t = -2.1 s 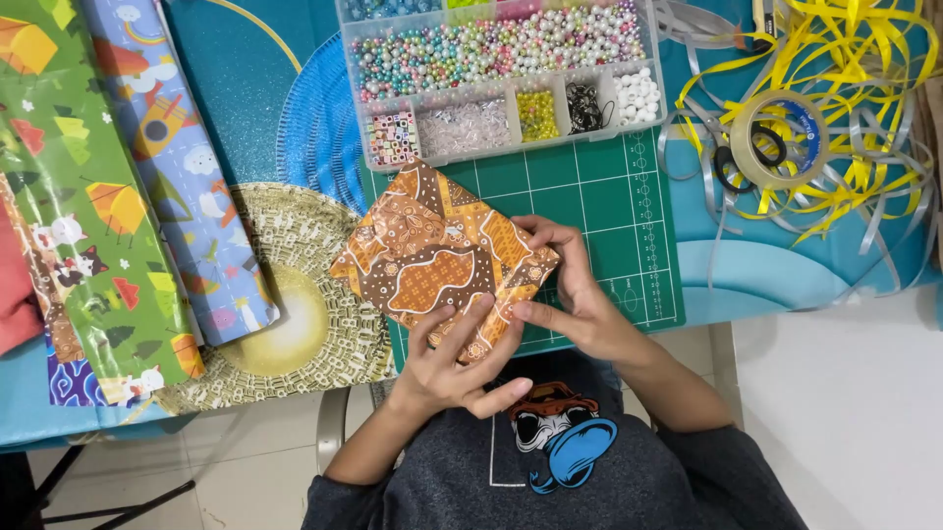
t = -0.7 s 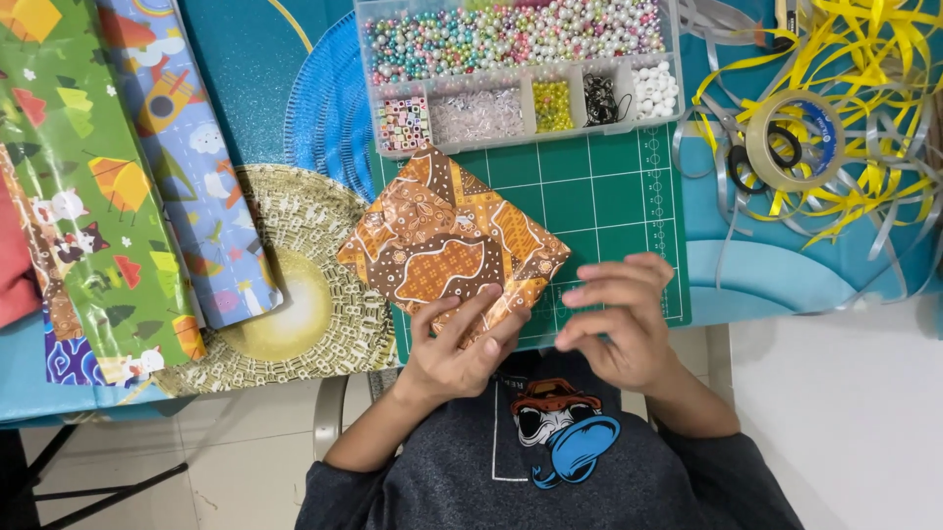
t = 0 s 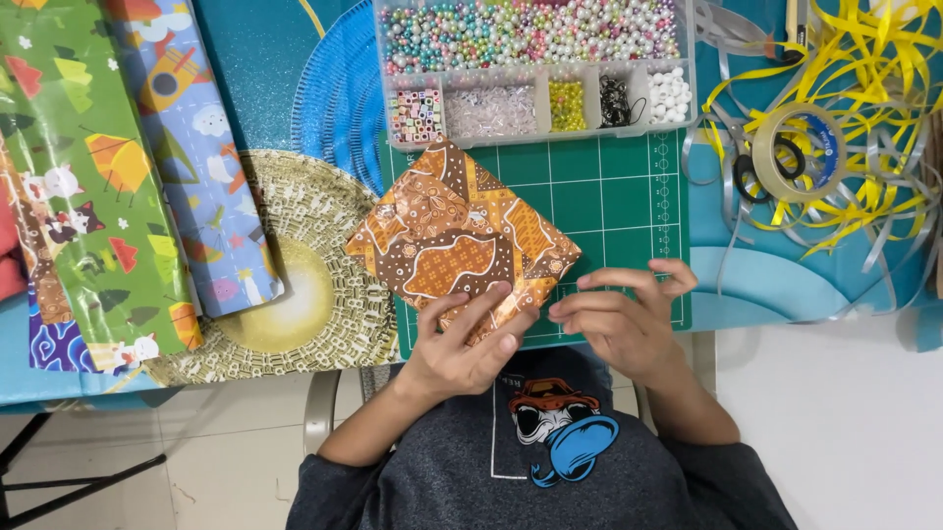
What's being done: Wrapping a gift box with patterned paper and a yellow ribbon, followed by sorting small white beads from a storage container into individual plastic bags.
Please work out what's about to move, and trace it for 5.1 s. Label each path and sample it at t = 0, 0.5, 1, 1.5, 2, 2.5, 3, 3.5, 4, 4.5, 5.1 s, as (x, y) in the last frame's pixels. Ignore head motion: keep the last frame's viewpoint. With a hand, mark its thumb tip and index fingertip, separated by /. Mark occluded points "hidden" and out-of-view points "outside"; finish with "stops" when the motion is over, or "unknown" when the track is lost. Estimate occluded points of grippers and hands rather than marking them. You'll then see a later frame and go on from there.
gift box wrapped in orange-brown patterned paper: (463, 250) (463, 248) (466, 244) (465, 241) (466, 241) (468, 244) (467, 242) (465, 243) (462, 248) (511, 263) (571, 232)
left hand: (515, 322)/(520, 335) (518, 323)/(528, 367) (519, 317)/(536, 360) (515, 328)/(555, 369) (520, 331)/(560, 359) (539, 345)/(544, 347) (537, 333)/(541, 348) (534, 337)/(541, 348) (363, 283)/(272, 237) (434, 281)/(419, 238) (498, 303)/(452, 217)
right hand: (554, 312)/(564, 325) (548, 304)/(556, 315) (547, 288)/(545, 302) (538, 289)/(546, 279) (525, 276)/(533, 270) (535, 249)/(544, 259) (530, 281)/(537, 276) (529, 269)/(540, 242) (584, 312)/(591, 282) (593, 287)/(601, 231) (628, 250)/(682, 218)

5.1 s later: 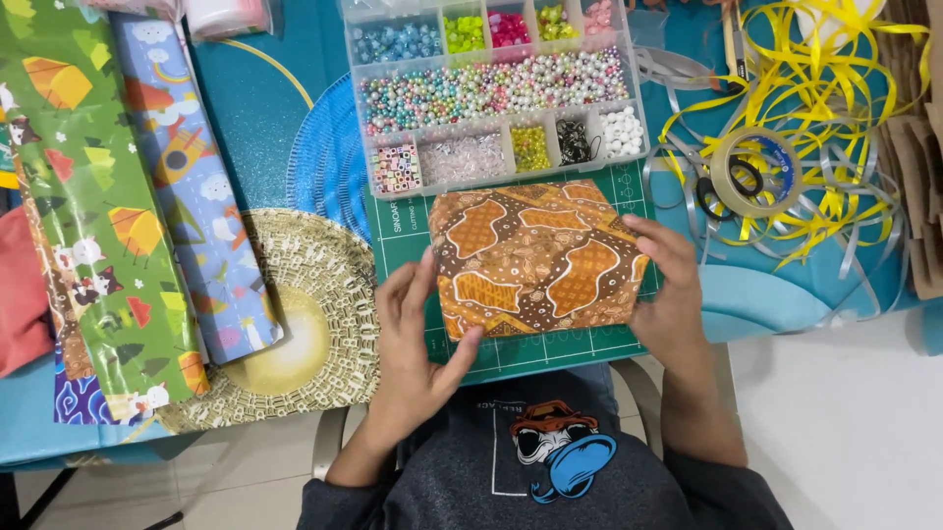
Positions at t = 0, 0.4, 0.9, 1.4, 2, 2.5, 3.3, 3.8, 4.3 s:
length of yellow ribbon: hidden hidden hidden hidden hidden (901, 110) (866, 38) (860, 48) (855, 57)
left hand: (475, 330)/(424, 255) (486, 345)/(451, 307) (421, 346)/(397, 261) (462, 303)/(426, 235) (489, 331)/(455, 282) (473, 340)/(459, 326) (488, 323)/(486, 311) (508, 310)/(512, 297) (519, 310)/(519, 290)
right hand: (598, 273)/(638, 240) (584, 371)/(603, 277) (678, 293)/(665, 210) (630, 277)/(616, 200) (613, 270)/(613, 220) (922, 104)/(898, 115) (893, 45)/(906, 43) unknown

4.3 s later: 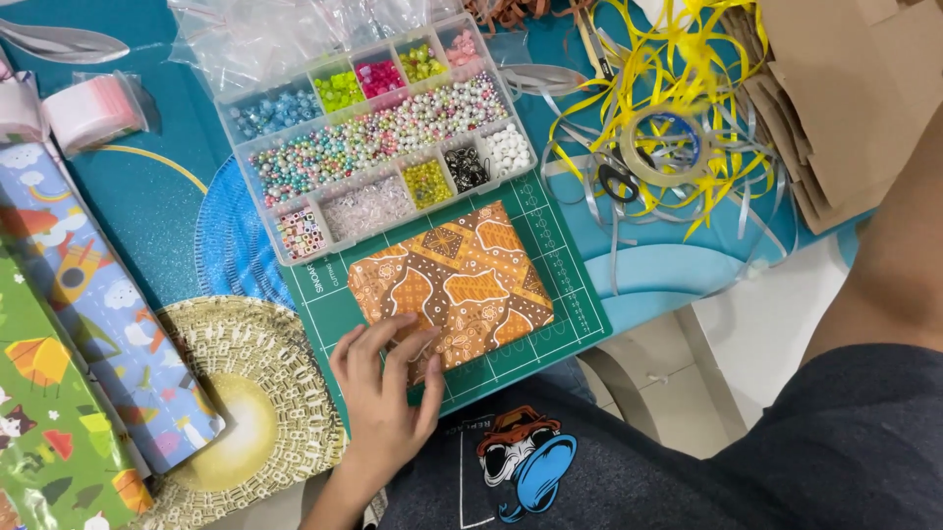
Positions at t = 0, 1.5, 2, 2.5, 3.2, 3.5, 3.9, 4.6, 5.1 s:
length of yellow ribbon: (704, 37) hidden hidden (446, 264) (435, 234) (432, 275) (441, 286) (445, 291) (446, 296)

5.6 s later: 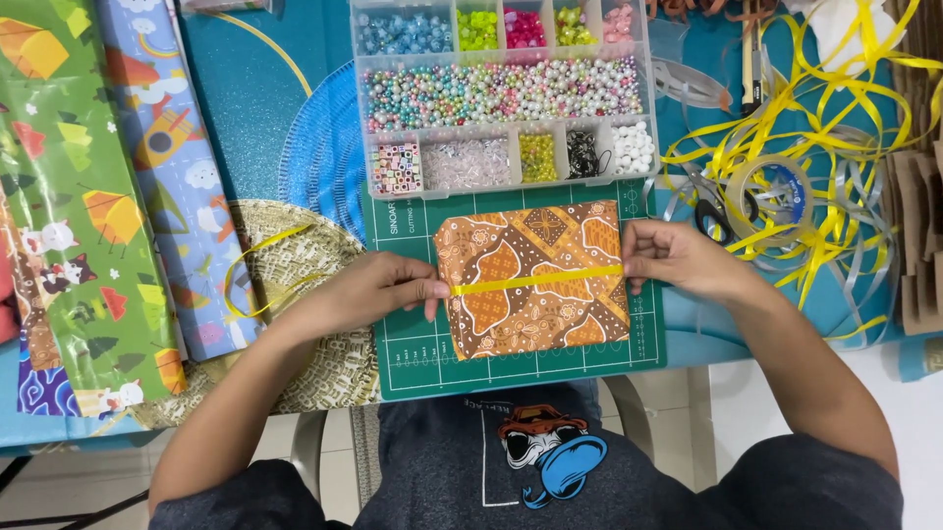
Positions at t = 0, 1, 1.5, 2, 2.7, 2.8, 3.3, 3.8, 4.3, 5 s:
gift box wrapped in orange-brown patterned paper: (533, 280) (560, 285) (568, 288) (554, 319) stops
length of yellow ribbon: (535, 280) (543, 339) (313, 289) (429, 286) (603, 258) (616, 261) (708, 146) (701, 148) (667, 221) (692, 224)
left hand: (447, 285)/(435, 316) (458, 304)/(445, 206) (457, 296)/(480, 318) (410, 296)/(358, 308) (633, 335)/(679, 309) (649, 322)/(691, 294) (644, 227)/(683, 230) (693, 266)/(715, 255) (668, 305)/(597, 170) (667, 306)/(642, 248)
right hand: (618, 269)/(621, 268) (631, 302)/(626, 243) (646, 280)/(635, 280) (642, 305)/(694, 271) (770, 332)/(705, 339) (793, 327)/(694, 314) (810, 150)/(824, 101) (710, 183)/(700, 133) (478, 353)/(485, 261) (577, 249)/(579, 203)

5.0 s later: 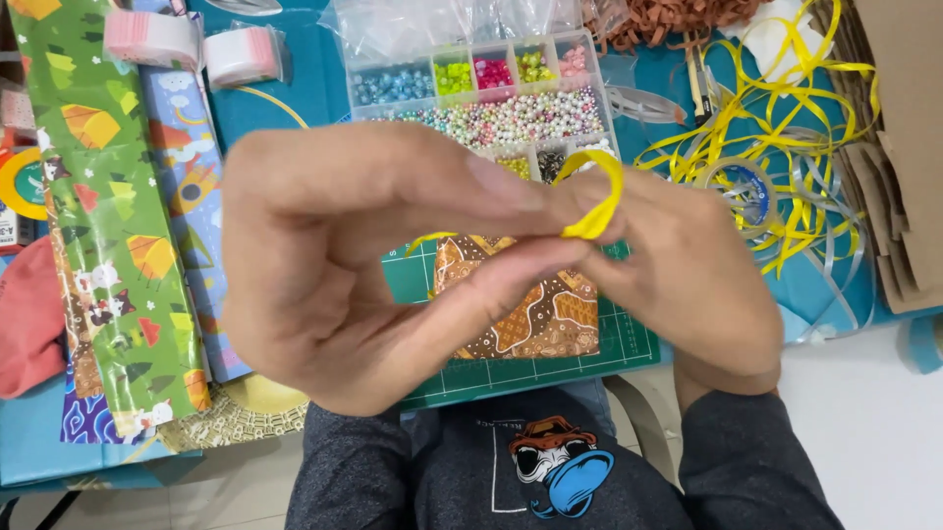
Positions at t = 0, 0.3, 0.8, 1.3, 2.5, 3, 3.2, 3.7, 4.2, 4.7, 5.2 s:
gift box wrapped in orange-brown patterned paper: (522, 299) (522, 299) (522, 299) (522, 299) (522, 299) (522, 299) (522, 299) (522, 299) (522, 299) (518, 298) (507, 314)
length of yellow ribbon: (606, 199) (631, 168) (618, 120) (678, 73) (670, 236) (526, 268) (532, 283) (525, 278) (517, 282) (530, 287) (528, 308)
left hand: (557, 237)/(498, 174) (556, 268)/(540, 249) (451, 145)/(453, 141) (392, 77)/(345, 55) (602, 241)/(604, 205) (538, 429)/(507, 448) (532, 485)/(513, 500) (547, 422)/(487, 390) (518, 298)/(496, 319) (512, 331)/(510, 335) (483, 358)/(474, 361)
right hand: (539, 242)/(541, 208) (692, 182)/(678, 160) (722, 180)/(756, 101) (745, 196)/(771, 112) (643, 261)/(619, 243) (634, 100)/(634, 109) (573, 104)/(580, 114) (542, 139)/(563, 105) (536, 275)/(529, 262) (542, 264)/(539, 261) (567, 292)/(564, 284)

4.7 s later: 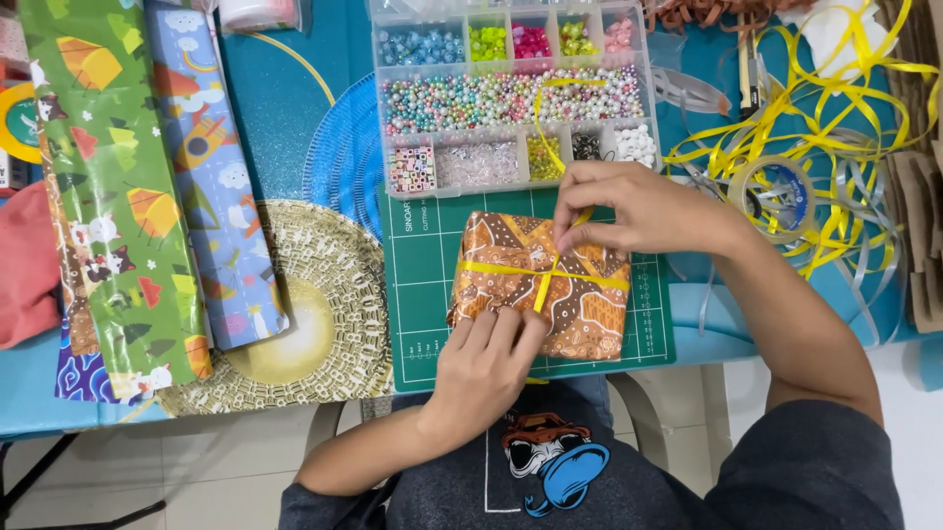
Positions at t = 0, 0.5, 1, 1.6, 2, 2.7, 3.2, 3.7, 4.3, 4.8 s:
gift box wrapped in orange-brown patterned paper: (542, 286) (531, 305) (539, 318) (540, 317) (540, 325) (549, 305) (542, 266) stops
length of yellow ribbon: (548, 272) (544, 294) (546, 311) (546, 311) (544, 320) (560, 303) (544, 266) (543, 267) (553, 284) (539, 280)
left hand: (527, 317)/(523, 321) (494, 344)/(483, 346) (466, 354)/(462, 367) (470, 334)/(457, 334) (469, 321)/(445, 267) (464, 287)/(485, 260) (462, 264)/(466, 257) (442, 287)/(415, 285) (563, 251)/(558, 270) (436, 320)/(421, 282)
right hand: (564, 249)/(559, 245) (586, 280)/(583, 271) (601, 293)/(597, 289) (600, 301)/(584, 258) (600, 321)/(579, 260) (618, 300)/(598, 253) (605, 274)/(592, 267) (644, 282)/(656, 273) (609, 253)/(585, 273) (561, 265)/(531, 248)

